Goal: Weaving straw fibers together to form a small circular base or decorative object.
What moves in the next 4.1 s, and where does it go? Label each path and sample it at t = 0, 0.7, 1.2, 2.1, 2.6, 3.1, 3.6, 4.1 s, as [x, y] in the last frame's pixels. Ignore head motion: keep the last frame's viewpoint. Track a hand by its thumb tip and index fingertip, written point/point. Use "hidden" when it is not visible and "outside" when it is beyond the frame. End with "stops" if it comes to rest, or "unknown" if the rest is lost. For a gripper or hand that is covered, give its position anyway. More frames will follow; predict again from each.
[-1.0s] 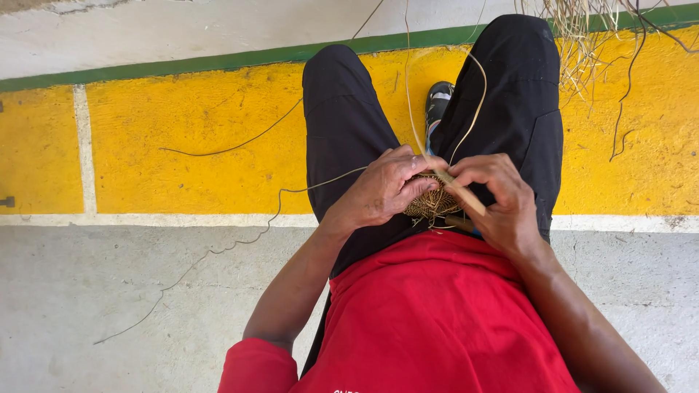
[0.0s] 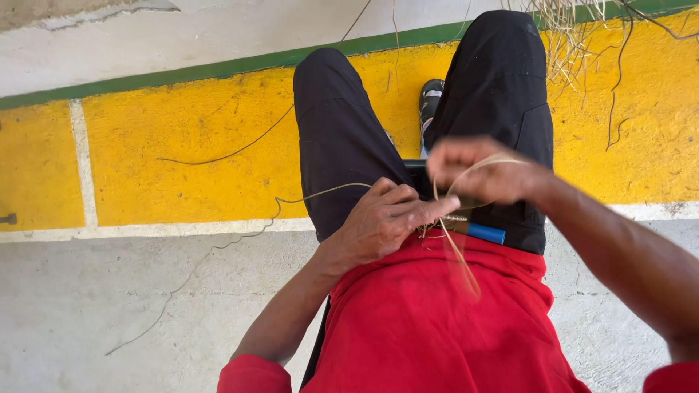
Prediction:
small round woven straw base: [442, 216] [442, 207] [443, 206] [450, 209] [451, 212] [441, 202] [433, 204] [434, 202]
long pale straw weaving strand: [459, 180] [475, 153] [532, 273] [457, 146] [452, 117] [503, 115] [468, 106] [467, 97]
left hand: [431, 223]/[455, 202] [433, 193]/[434, 190] [431, 196]/[448, 186] [440, 196]/[456, 189] [442, 199]/[455, 193] [441, 174]/[445, 173] [430, 165]/[438, 176] [437, 177]/[444, 172]
right hand: [443, 179]/[439, 176] [453, 163]/[453, 181] [441, 169]/[436, 170] [451, 150]/[471, 167] outside/[477, 23] outside/[675, 67] [477, 204]/[463, 202] [462, 194]/[463, 185]

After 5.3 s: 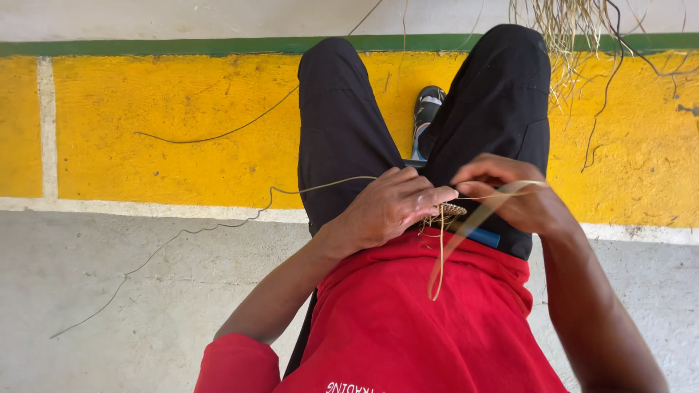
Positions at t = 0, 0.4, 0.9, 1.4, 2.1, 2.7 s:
small round woven straw base: [441, 210] [448, 223] [438, 208] [417, 212] [413, 208] [420, 206]
long pale straw weaving strand: [464, 231] [451, 196] [486, 267] [484, 261] stops
left hand: [436, 218]/[451, 194] [437, 232]/[460, 210] [437, 220]/[447, 186] [412, 212]/[403, 201] [426, 220]/[395, 221] [428, 212]/[405, 212]
right hand: [464, 192]/[459, 184] [490, 109]/[489, 109] [448, 221]/[444, 207] [451, 228]/[442, 220] [448, 222]/[438, 214] [450, 219]/[441, 208]

